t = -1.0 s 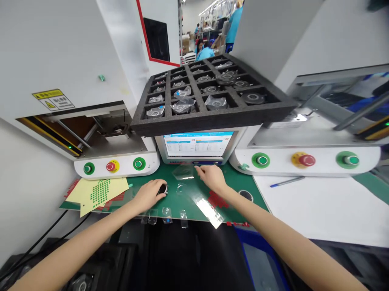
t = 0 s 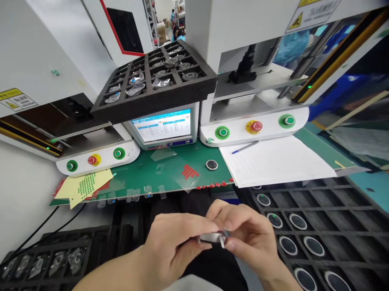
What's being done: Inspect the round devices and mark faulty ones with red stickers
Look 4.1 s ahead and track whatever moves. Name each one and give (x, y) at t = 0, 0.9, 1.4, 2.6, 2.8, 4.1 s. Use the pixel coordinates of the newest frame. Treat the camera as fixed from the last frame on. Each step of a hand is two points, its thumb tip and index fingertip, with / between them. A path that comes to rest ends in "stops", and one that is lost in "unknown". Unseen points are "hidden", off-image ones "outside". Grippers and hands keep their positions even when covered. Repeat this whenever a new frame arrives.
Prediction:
round black and silver watch device: (213, 238) (190, 235) (189, 230) (181, 205) (173, 200) (133, 76)
left hand: (211, 243)/(221, 234) (180, 238)/(191, 228) (178, 229)/(189, 222) (171, 205)/(178, 195) (169, 199)/(172, 189) (123, 48)/(124, 58)
right hand: (227, 243)/(224, 235) (205, 230)/(206, 238) (201, 227)/(204, 229) (193, 230)/(200, 249) (216, 189)/(226, 198) (219, 171)/(224, 180)

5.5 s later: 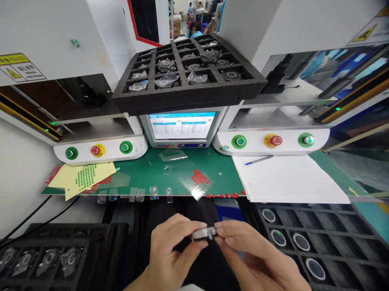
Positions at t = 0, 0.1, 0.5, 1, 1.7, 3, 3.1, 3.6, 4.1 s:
round black and silver watch device: (204, 234) (206, 235) (210, 238) (211, 239) (185, 205) (179, 65) (178, 56) stops
left hand: (205, 236)/(209, 230) (207, 238)/(212, 231) (212, 240)/(218, 232) (212, 237)/(220, 230) (185, 207)/(189, 202) (192, 50)/(207, 45) (198, 137)/(205, 138) (185, 183)/(185, 174) (185, 184)/(186, 174)
right hand: (219, 239)/(224, 244) (221, 238)/(227, 244) (225, 237)/(233, 249) (231, 238)/(244, 260) (238, 188)/(237, 195) (228, 192)/(224, 192) (215, 183)/(212, 185) (192, 175)/(194, 174) (193, 175)/(193, 173)

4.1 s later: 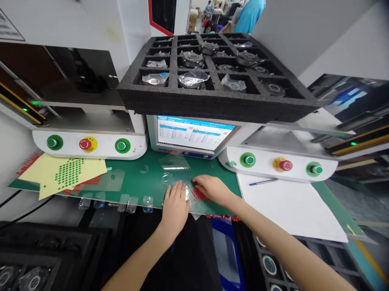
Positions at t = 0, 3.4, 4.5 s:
right hand: (194, 188)/(194, 185) (194, 262)/(190, 266) outside

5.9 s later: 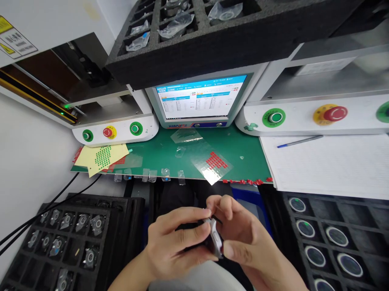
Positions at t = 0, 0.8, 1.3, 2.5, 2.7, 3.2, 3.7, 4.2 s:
round black and silver watch device: (215, 237) (199, 215) (194, 221) (205, 226) (204, 226) (202, 208) (191, 154) (196, 165)
left hand: (216, 255)/(216, 225) (200, 211)/(209, 217) (205, 221)/(209, 230) (209, 230)/(222, 223) (207, 228)/(221, 221) (208, 208)/(212, 210) (195, 150)/(192, 152) (187, 165)/(189, 164)
right hand: (225, 247)/(228, 227) (215, 217)/(205, 204) (204, 218)/(201, 223) (212, 221)/(213, 225) (211, 218)/(211, 222) (219, 196)/(207, 197) (196, 203)/(203, 219) (204, 215)/(203, 220)

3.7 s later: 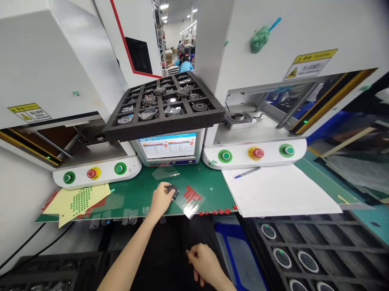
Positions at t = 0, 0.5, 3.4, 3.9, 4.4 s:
round black and silver watch device: (172, 192) (179, 198) stops
left hand: (175, 188)/(173, 189) (168, 203)/(170, 202) outside outside outside
right hand: (181, 248)/(189, 268) (189, 262)/(189, 269) unknown

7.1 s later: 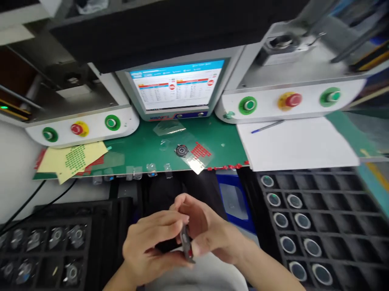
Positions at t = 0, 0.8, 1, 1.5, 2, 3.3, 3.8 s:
round black and silver watch device: (187, 242) (170, 217) (170, 215) (180, 218) (188, 219) hidden hidden
left hand: (193, 263)/(183, 224) (169, 215)/(181, 217) (177, 212)/(181, 221) (186, 219)/(194, 220) (191, 221)/(199, 218) unknown
right hand: (192, 262)/(182, 214) (184, 214)/(176, 203) (183, 211)/(174, 204) (185, 209)/(179, 206) (194, 206)/(185, 206) unknown

